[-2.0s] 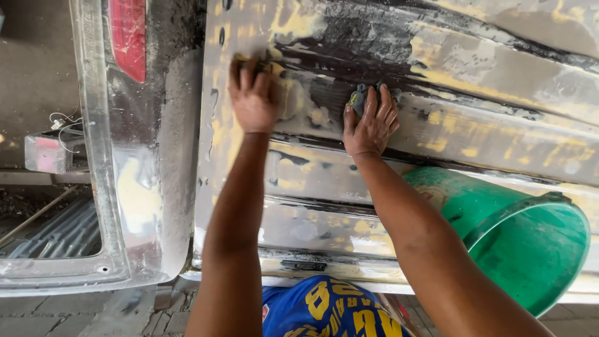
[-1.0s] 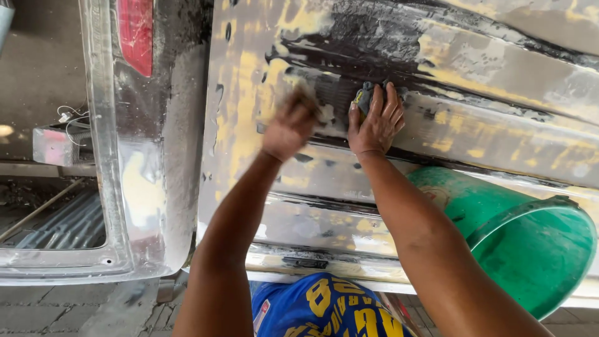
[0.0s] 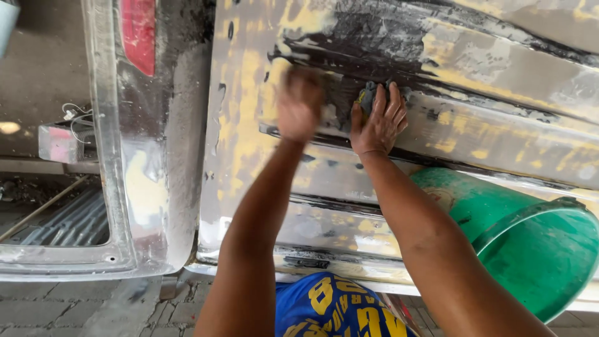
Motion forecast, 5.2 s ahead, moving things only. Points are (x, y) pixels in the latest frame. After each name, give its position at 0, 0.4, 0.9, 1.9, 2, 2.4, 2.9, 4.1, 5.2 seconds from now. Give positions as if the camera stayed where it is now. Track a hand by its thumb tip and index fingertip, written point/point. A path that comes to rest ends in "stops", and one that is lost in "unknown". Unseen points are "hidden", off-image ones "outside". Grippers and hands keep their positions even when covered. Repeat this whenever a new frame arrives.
small dark sandpaper pad: (303, 79) (297, 89) (302, 106) (292, 115) (296, 109) (263, 99) (291, 85) (307, 80) (256, 63)
left hand: (315, 94)/(318, 88) (306, 104)/(308, 90) (309, 125)/(313, 119) (295, 121)/(293, 114) (311, 127)/(310, 124) (290, 117)/(297, 109) (309, 102)/(308, 93) (326, 91)/(327, 86) (276, 74)/(273, 70)

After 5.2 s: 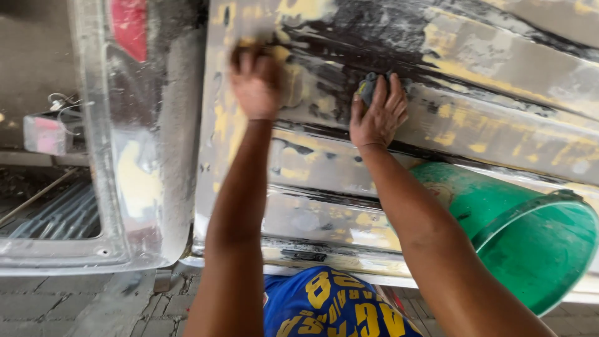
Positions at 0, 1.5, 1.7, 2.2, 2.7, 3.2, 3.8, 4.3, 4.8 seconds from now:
small dark sandpaper pad: (254, 53) (289, 114) (244, 138) (251, 162) (256, 162) (251, 161) (253, 65) (256, 42) (250, 82)
gray and yellow rag: (373, 89) (386, 94) (381, 91) (230, 64) (290, 72) (351, 79) (328, 78) (322, 77) (319, 76)
left hand: (274, 65)/(271, 60) (295, 123)/(295, 114) (260, 147)/(257, 139) (269, 170)/(265, 161) (273, 170)/(268, 159) (269, 168)/(266, 158) (271, 85)/(271, 71) (273, 67)/(272, 58) (271, 92)/(269, 82)
right hand: (354, 99)/(378, 79) (363, 99)/(386, 81) (361, 96)/(385, 79) (228, 98)/(216, 69) unknown

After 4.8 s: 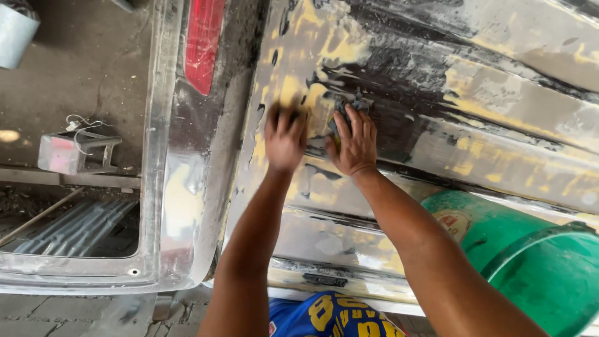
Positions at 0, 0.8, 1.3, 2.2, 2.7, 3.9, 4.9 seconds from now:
small dark sandpaper pad: (287, 114) (292, 135) (293, 124) (308, 85) (291, 82) (259, 108) (260, 105)
left hand: (306, 124)/(305, 115) (308, 136)/(308, 127) (305, 133)/(305, 121) (322, 103)/(320, 93) (302, 97)/(302, 87) (275, 114)/(274, 104) (277, 113)/(275, 107)

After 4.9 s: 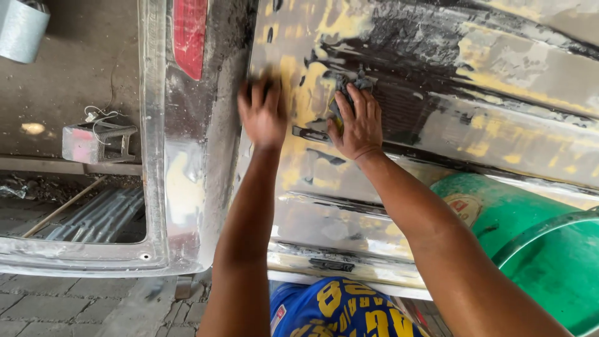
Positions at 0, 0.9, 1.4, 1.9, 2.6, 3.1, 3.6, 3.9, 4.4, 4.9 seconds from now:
small dark sandpaper pad: (261, 89) (266, 75) (265, 84) (274, 89) (283, 87) (286, 77) (265, 75) (260, 147) (251, 160) (286, 156)
gray and yellow rag: (352, 95) (354, 95) (354, 90) (351, 90) (349, 92) (348, 92) (350, 92) (356, 90) (351, 94) (362, 77)
left hand: (279, 97)/(277, 91) (284, 85)/(281, 76) (281, 90)/(277, 84) (288, 102)/(285, 83) (294, 103)/(294, 83) (295, 93)/(297, 72) (271, 94)/(273, 75) (263, 151)/(263, 134) (261, 155)/(258, 139) (297, 162)/(294, 148)
right hand: (331, 119)/(338, 94) (331, 119)/(338, 94) (331, 117)/(338, 92) (331, 119)/(339, 91) (329, 118)/(337, 91) (327, 120)/(336, 92) (329, 121)/(337, 93) (329, 118)/(338, 90) (330, 120)/(339, 91) (341, 92)/(351, 67)

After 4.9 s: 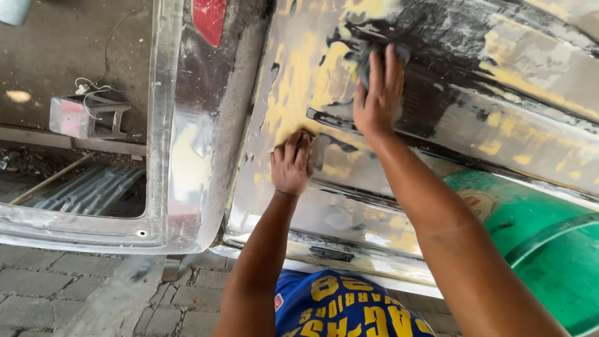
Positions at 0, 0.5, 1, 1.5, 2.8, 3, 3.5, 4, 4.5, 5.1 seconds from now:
small dark sandpaper pad: (298, 142) (295, 150) (297, 145) (296, 146) (352, 102) (361, 69) (359, 110) (343, 111) (329, 93) (337, 105)
gray and yellow rag: (382, 64) (270, 92) (409, 98) (390, 108) (473, 117) stops
left hand: (308, 149)/(306, 134) (310, 157)/(311, 144) (307, 153)/(306, 138) (305, 151)/(303, 137) (358, 111)/(366, 96) (361, 92)/(372, 72) (361, 112)/(375, 97) (352, 124)/(372, 109) (336, 116)/(350, 101) (348, 120)/(359, 108)
right hand: (358, 79)/(372, 52) (263, 99)/(268, 93) (387, 89)/(421, 81) (375, 124)/(383, 105) (451, 108)/(482, 104) stops

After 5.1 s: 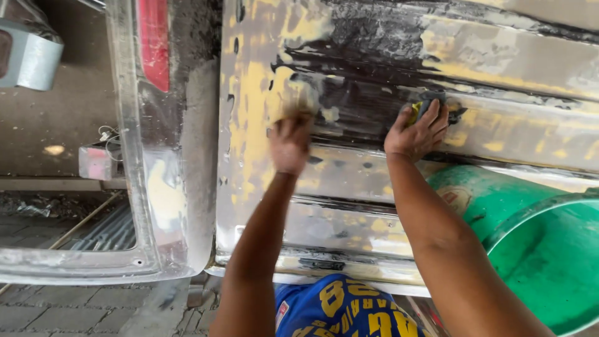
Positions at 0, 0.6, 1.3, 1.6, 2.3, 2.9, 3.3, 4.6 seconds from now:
small dark sandpaper pad: (296, 122) (305, 145) (326, 140) (292, 134) (337, 176) (329, 189) (356, 185) (279, 180)
gray and yellow rag: (430, 108) (427, 107) (424, 103) (423, 104) (418, 100) (402, 163) stops
left hand: (309, 134)/(317, 121) (309, 156)/(317, 144) (330, 150)/(341, 136) (298, 150)/(303, 133) (337, 189)/(351, 178) (329, 200)/(345, 193) (350, 198)/(362, 193) (293, 192)/(301, 186)
right hand: (408, 106)/(436, 99) (409, 105)/(437, 98) (408, 104)/(435, 95) (410, 105)/(436, 96) (404, 108)/(429, 97) (385, 173)/(402, 160) (379, 178)/(394, 159) (380, 181)/(396, 161)

